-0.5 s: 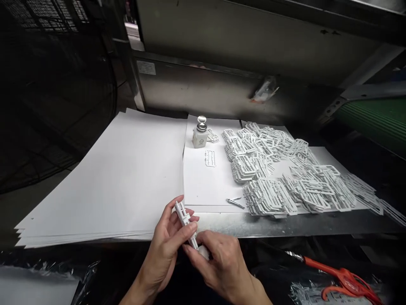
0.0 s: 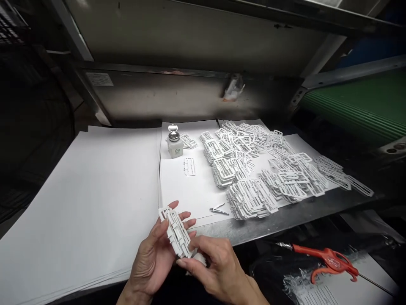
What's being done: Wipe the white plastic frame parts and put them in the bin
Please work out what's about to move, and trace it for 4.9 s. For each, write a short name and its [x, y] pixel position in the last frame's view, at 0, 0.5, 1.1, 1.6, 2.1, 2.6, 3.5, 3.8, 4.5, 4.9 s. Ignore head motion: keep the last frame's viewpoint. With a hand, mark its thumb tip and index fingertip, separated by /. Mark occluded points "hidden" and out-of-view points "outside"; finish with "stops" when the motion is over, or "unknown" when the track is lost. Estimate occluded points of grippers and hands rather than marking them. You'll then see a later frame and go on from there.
stack of white plastic frames: [176, 231] [188, 222] hidden hidden [176, 203] [173, 254] [171, 255] [171, 247] [171, 243] [174, 248]
single white plastic frame: [189, 167] [189, 167] [190, 167] [189, 163] [187, 187] [184, 228] [186, 231] [183, 224] [181, 222] [186, 227]
small white wiping cloth: [199, 258] [210, 239] [207, 232] [216, 242] [219, 232] [206, 231] [205, 216] [189, 245] [196, 239] [211, 204]
left hand: [169, 216]/[174, 204] [186, 209]/[183, 197] [193, 166]/[185, 164] [200, 168]/[188, 164] [190, 187]/[191, 185] [178, 223]/[192, 218] [182, 219]/[192, 215] [178, 216]/[185, 210] [177, 215]/[182, 207] [182, 218]/[188, 210]
right hand: [184, 261]/[189, 257] [205, 231]/[200, 235] [206, 219]/[202, 217] [213, 226]/[211, 222] [217, 216]/[213, 212] [201, 211]/[202, 221] [205, 209]/[203, 211] [197, 249]/[188, 243] [203, 241]/[196, 232] [208, 205]/[204, 197]

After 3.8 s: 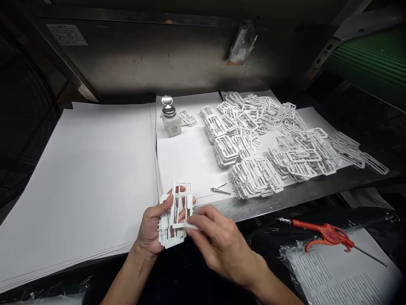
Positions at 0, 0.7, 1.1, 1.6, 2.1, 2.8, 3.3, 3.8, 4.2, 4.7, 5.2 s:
single white plastic frame: [182, 204] [181, 202] [186, 207] [188, 209] [189, 209] [186, 205] [184, 204] [185, 206] [187, 204] [188, 208] [190, 211]
small white wiping cloth: [187, 226] [194, 221] [210, 186] [203, 192] [204, 192] [206, 220] [185, 208] [195, 216] [189, 215] [190, 227] [198, 204]
right hand: [195, 230]/[186, 224] [201, 222]/[194, 214] [207, 186]/[202, 178] [202, 192]/[197, 187] [206, 196]/[201, 190] [200, 222]/[194, 222] [190, 213]/[183, 207] [191, 220]/[186, 219] [187, 221]/[179, 217] [189, 229]/[183, 229] [195, 208]/[189, 204]

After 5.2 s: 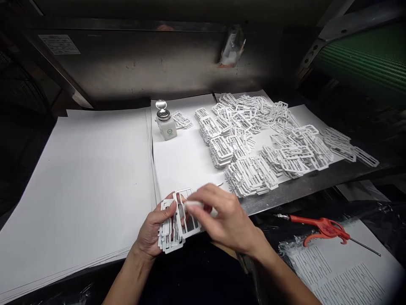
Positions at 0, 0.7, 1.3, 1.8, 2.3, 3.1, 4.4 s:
stack of white plastic frames: [169, 230] [168, 225] [169, 226] [169, 225] [173, 216] [176, 223] [170, 211]
single white plastic frame: [187, 213] [185, 207] [187, 209] [187, 206] [189, 203] [181, 217] [174, 207]
small white wiping cloth: [193, 205] [217, 215] [198, 195] [203, 233] [195, 218] [182, 192] [189, 212]
left hand: [179, 203]/[183, 200] [176, 200]/[180, 199] [177, 201]/[181, 197] [178, 200]/[181, 196] [169, 187]/[182, 188] [174, 200]/[181, 198] [168, 192]/[174, 181]
right hand: [190, 209]/[185, 206] [213, 215]/[211, 217] [199, 200]/[196, 197] [197, 216]/[205, 229] [198, 215]/[204, 225] [184, 192]/[180, 188] [193, 217]/[188, 217]

